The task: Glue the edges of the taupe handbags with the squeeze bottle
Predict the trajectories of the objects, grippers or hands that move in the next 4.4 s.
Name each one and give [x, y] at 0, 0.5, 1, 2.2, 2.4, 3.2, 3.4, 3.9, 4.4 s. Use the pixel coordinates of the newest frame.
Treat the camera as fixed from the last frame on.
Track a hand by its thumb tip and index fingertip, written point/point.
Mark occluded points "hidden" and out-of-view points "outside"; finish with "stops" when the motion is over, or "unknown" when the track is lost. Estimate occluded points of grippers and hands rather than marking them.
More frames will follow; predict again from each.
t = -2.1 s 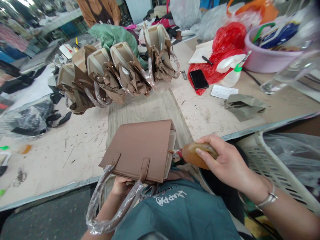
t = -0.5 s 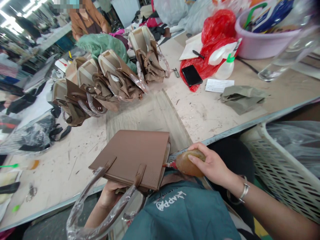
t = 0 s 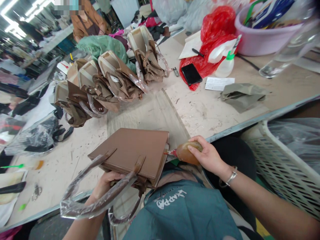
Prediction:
taupe handbag with plastic-wrapped handles: [133, 156] [138, 144] [144, 131] [152, 126] [151, 126] [153, 124] [154, 122] [153, 122] hidden
amber glue squeeze bottle with red nozzle: [188, 153] [190, 155] [186, 149] [195, 152] [200, 153] [194, 150] [191, 149] [195, 147] [193, 147]
left hand: [125, 174]/[124, 180] [130, 154]/[133, 155] [139, 126]/[141, 128] [149, 116]/[151, 117] [148, 118]/[150, 119] [149, 117]/[150, 118] [150, 117]/[151, 117] [149, 115]/[151, 115] unknown
right hand: [190, 147]/[190, 143] [193, 147]/[193, 144] [189, 147]/[186, 144] [200, 153]/[199, 148] [204, 149]/[205, 145] [195, 143]/[195, 141] [194, 145]/[193, 142] [199, 147]/[198, 143] [198, 146]/[197, 143]

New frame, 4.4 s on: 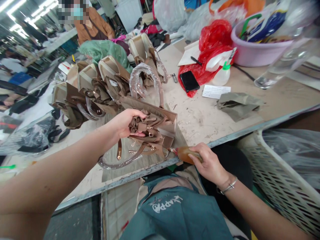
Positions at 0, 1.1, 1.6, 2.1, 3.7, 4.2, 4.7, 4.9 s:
amber glue squeeze bottle with red nozzle: [187, 155] [189, 151] [193, 147] [191, 146] [199, 132] [204, 124] [207, 121] [207, 123]
right hand: [193, 154]/[191, 151] [195, 153]/[191, 150] [197, 149]/[196, 144] [196, 148]/[193, 144] [205, 139]/[202, 139] [210, 129]/[210, 128] [216, 127]/[216, 123] [215, 129]/[216, 125]

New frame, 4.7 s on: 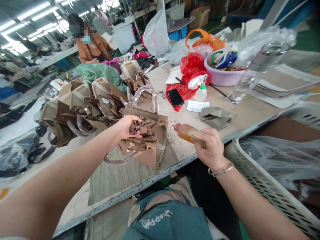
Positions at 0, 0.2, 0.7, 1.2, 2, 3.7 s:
taupe handbag with plastic-wrapped handles: [146, 137] [146, 136] [145, 135] [146, 135] [146, 137] [92, 149]
amber glue squeeze bottle with red nozzle: [189, 134] [192, 136] [197, 135] [197, 135] [184, 150] [222, 163]
left hand: [143, 122]/[143, 121] [142, 122]/[143, 122] [142, 122]/[144, 122] [142, 122]/[144, 122] [142, 122]/[145, 123] [89, 176]/[89, 176]
right hand: [197, 139]/[195, 136] [196, 141]/[195, 138] [196, 139]/[197, 136] [195, 140]/[196, 136] [190, 153]/[184, 151] [225, 153]/[217, 152]

